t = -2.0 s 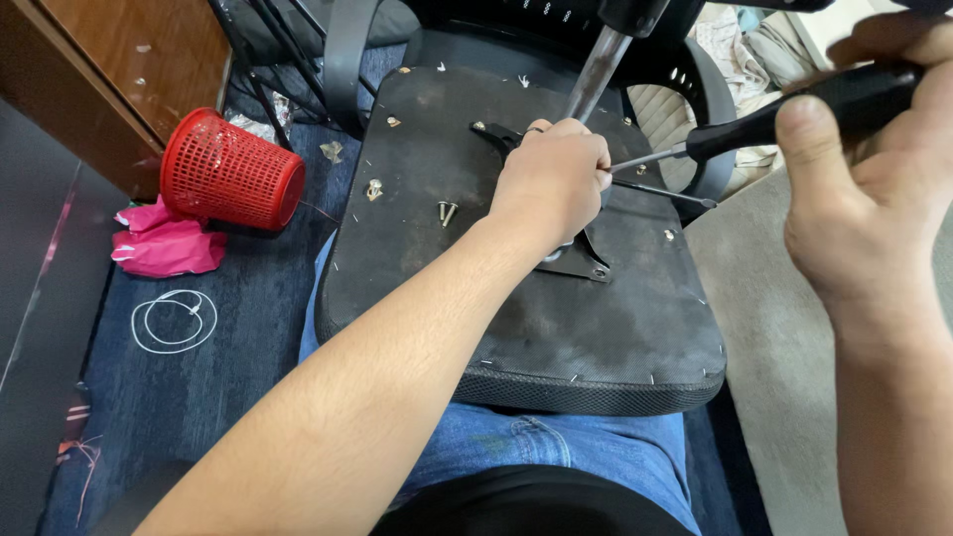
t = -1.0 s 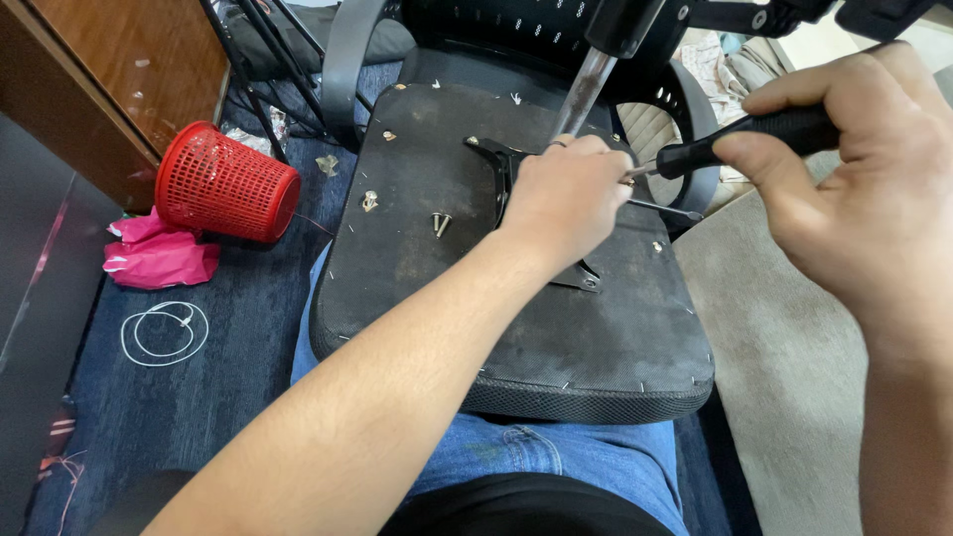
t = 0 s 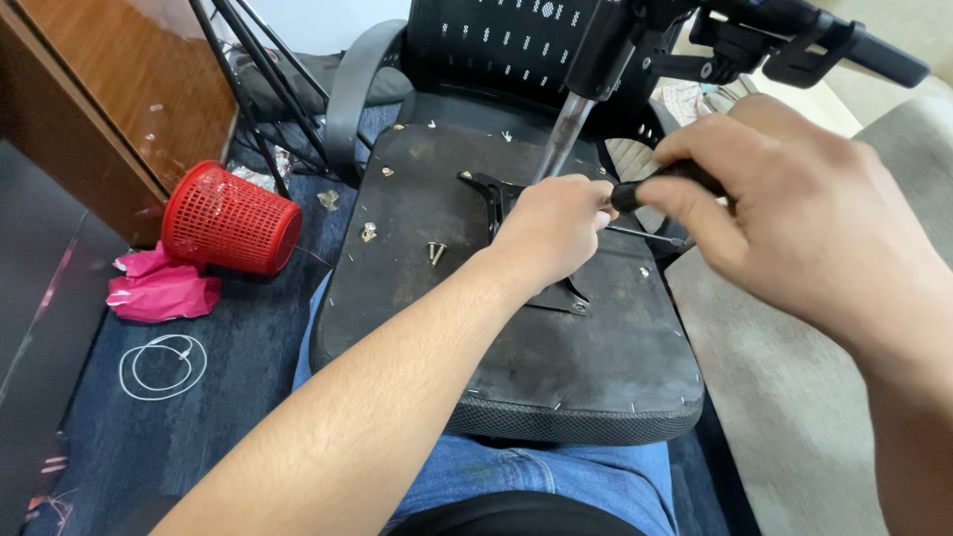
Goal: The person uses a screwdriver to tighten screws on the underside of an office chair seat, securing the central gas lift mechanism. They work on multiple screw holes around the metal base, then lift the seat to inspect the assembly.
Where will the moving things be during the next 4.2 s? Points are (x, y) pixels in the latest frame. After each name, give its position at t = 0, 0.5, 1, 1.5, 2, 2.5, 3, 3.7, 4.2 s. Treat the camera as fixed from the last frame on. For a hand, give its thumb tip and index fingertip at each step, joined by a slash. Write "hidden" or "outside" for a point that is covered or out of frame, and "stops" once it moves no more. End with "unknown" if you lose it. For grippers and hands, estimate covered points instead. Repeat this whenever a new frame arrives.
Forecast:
black-handled screwdriver: (663, 185) (659, 183) (667, 179) (672, 178) (667, 179) (666, 179) (744, 182) (693, 466) (713, 419)
black office chair seat with gas lift: (506, 283) (506, 283) (506, 283) (506, 283) (506, 283) (506, 283) (506, 283) (505, 270) (520, 263)
left hand: (604, 214)/(602, 221) (638, 209)/(634, 182) (657, 212)/(648, 179) (654, 201)/(662, 171) (653, 204)/(653, 176) (667, 209)/(656, 171) (626, 217)/(616, 167) (352, 252)/(344, 264) (383, 269)/(373, 275)
right hand: (659, 190)/(675, 163) (668, 197)/(677, 152) (692, 194)/(696, 145) (699, 195)/(688, 151) (675, 169)/(698, 149) (683, 192)/(691, 146) (801, 167)/(845, 130) (706, 388)/(696, 398) (733, 353)/(722, 359)

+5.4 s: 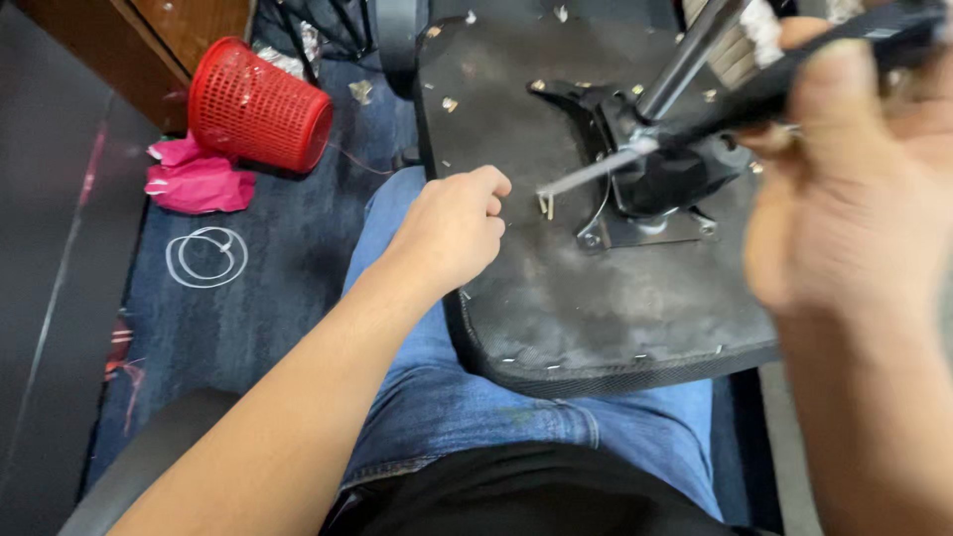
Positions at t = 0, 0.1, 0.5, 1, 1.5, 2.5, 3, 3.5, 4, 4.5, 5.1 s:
black-handled screwdriver: (730, 110) (666, 89) (556, 115) (570, 115) (555, 117) (531, 132) (518, 139) (520, 137) (516, 130) (512, 139) (510, 140)
left hand: (494, 218)/(503, 190) (502, 209)/(504, 180) (482, 178)/(484, 174) (485, 198)/(480, 191) (487, 200)/(477, 192) (482, 209)/(476, 197) (482, 204)/(481, 196) (476, 205)/(481, 198) stops
right hand: (806, 95)/(844, 53) (737, 61)/(791, 11) (578, 87)/(634, 22) (590, 86)/(637, 5) (567, 97)/outside (531, 124)/(543, 55) (512, 142)/(518, 80) (517, 135)/(526, 77) (519, 138)/(513, 65) (501, 138)/(530, 53) (536, 152)/(505, 61)

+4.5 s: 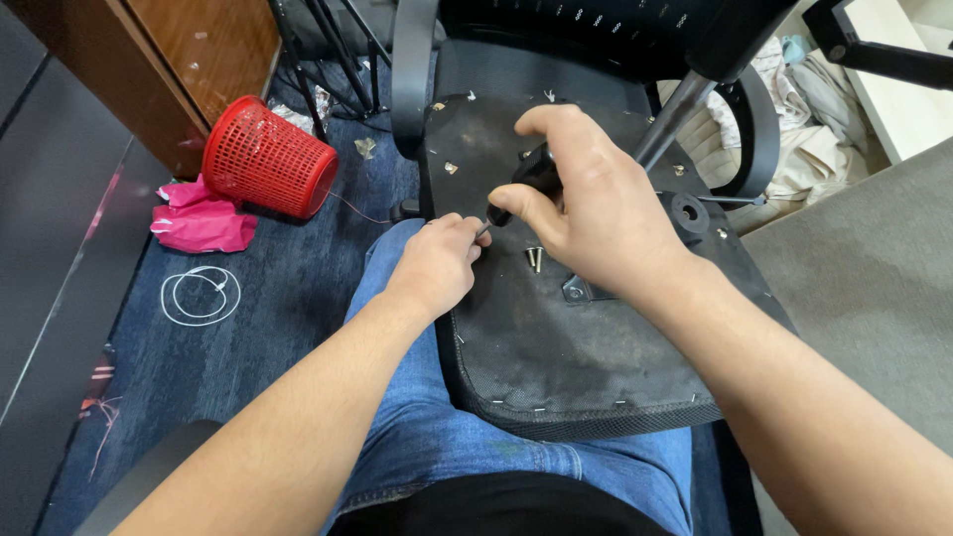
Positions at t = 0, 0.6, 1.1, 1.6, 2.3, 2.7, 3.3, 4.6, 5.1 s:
black-handled screwdriver: (512, 198) (511, 199) (507, 184) (497, 181) (502, 182) (509, 174) (524, 176) (565, 208) (563, 201)
left hand: (471, 249)/(481, 243) (474, 252)/(482, 248) (480, 252)/(479, 248) (471, 250)/(473, 247) (488, 253)/(494, 202) (530, 225)/(494, 191) (531, 220)/(497, 187) (555, 241)/(544, 202) (546, 235)/(538, 197)
right hand: (503, 197)/(530, 132) (532, 210)/(509, 138) (515, 164)/(536, 108) (517, 157)/(522, 111) (517, 169)/(516, 130) (525, 156)/(525, 120) (554, 151)/(548, 122) (593, 211)/(601, 167) (948, 142)/outside

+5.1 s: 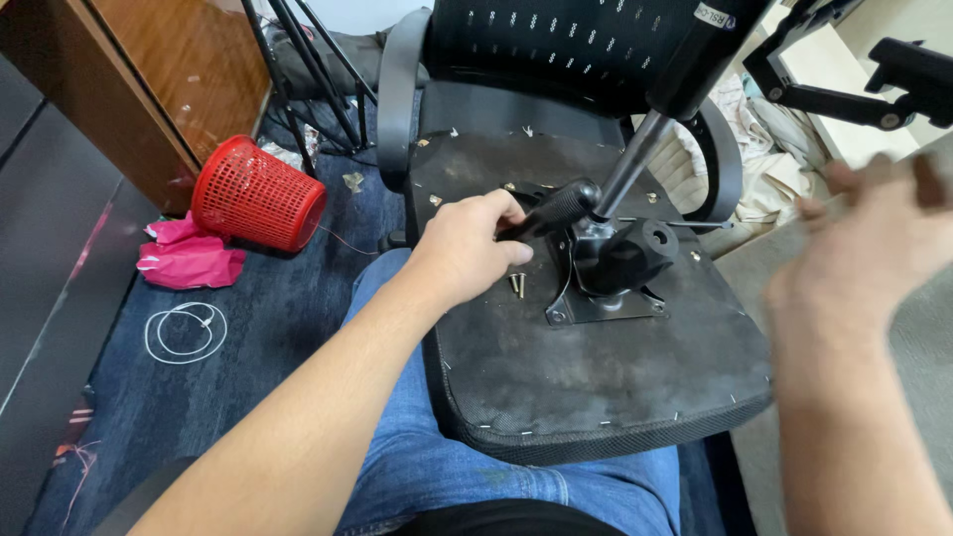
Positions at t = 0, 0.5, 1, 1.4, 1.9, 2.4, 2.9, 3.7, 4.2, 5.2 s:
black-handled screwdriver: (539, 222) (534, 213) (534, 214) (534, 217) (538, 226) (535, 228) (516, 236) (526, 229) (532, 219) (518, 217)
left hand: (525, 254)/(515, 219) (523, 246)/(512, 214) (524, 247)/(513, 214) (525, 252)/(511, 216) (528, 259)/(514, 226) (499, 260)/(501, 219) (449, 266)/(460, 262) (448, 263)/(458, 261) (454, 267)/(455, 261) (463, 271)/(452, 260)
right hand: (875, 156)/(922, 147) (871, 176)/(923, 122) (785, 193)/(893, 117) (548, 234)/(583, 171) (555, 220)/(574, 181) (558, 219)/(583, 171) (531, 231)/(549, 174) (536, 216)/(577, 168) (565, 206)/(583, 159) (560, 203)/(569, 156)

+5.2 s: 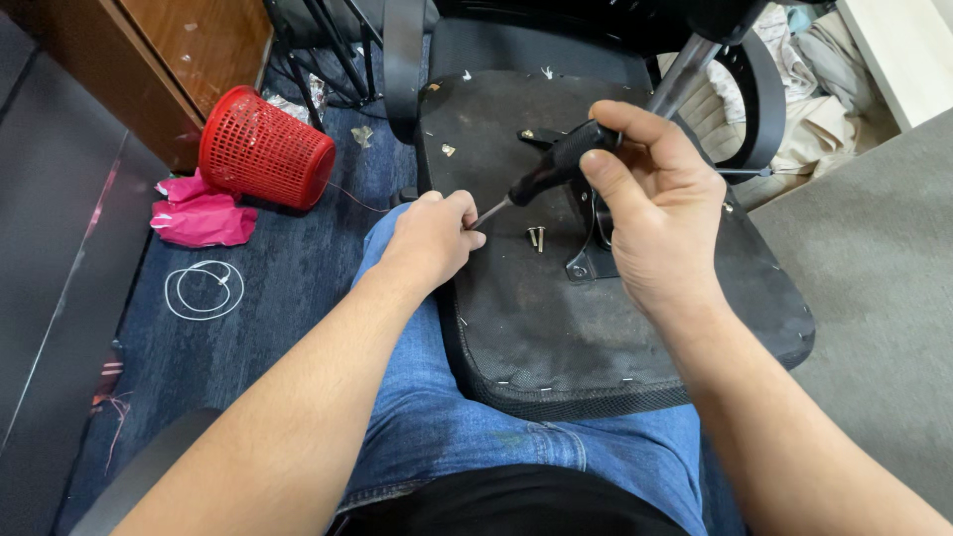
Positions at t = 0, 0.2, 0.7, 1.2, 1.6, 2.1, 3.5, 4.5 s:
right hand: (584, 161)/(597, 109) (580, 166)/(597, 111) (577, 164)/(593, 118) (588, 177)/(597, 123) (588, 166)/(604, 111) (578, 165)/(599, 109) (589, 175)/(612, 121) (563, 167)/(582, 113)

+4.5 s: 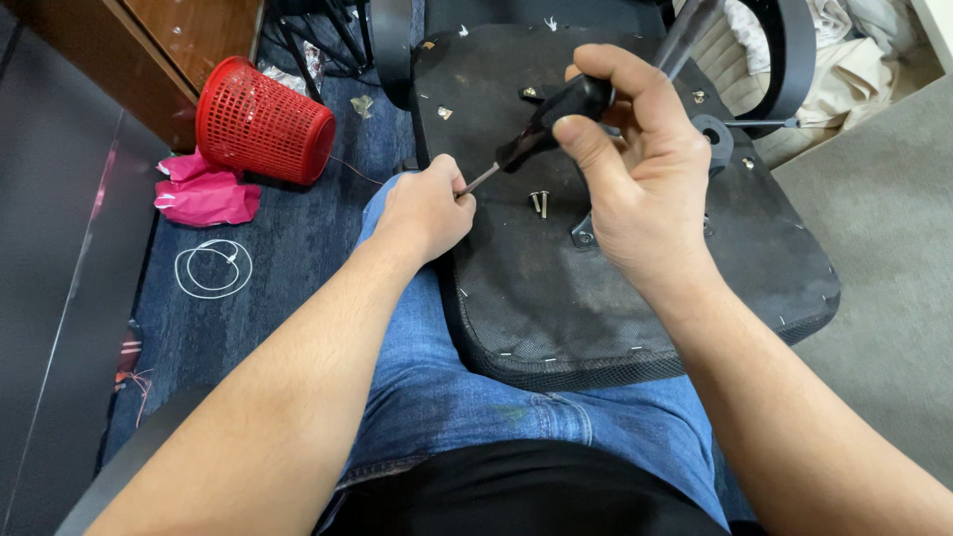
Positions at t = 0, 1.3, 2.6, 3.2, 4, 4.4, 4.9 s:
black-handled screwdriver: (530, 141) (542, 148) (715, 148) (724, 198) (683, 243) (697, 260) (739, 344)
silver screw: (457, 197) (462, 195) (553, 206) (545, 203) stops
left hand: (464, 200)/(452, 194) (477, 201)/(453, 200) (552, 196)/(541, 195) (471, 172)/(434, 145) (469, 180)/(446, 172) (464, 181)/(446, 175) (465, 170)/(439, 178)
right hand: (560, 124)/(579, 60) (574, 132)/(593, 71) (829, 129)/(853, 109) (853, 185)/(814, 185) (777, 238)/(747, 236) (783, 254)/(769, 254) (832, 309)/(807, 294)

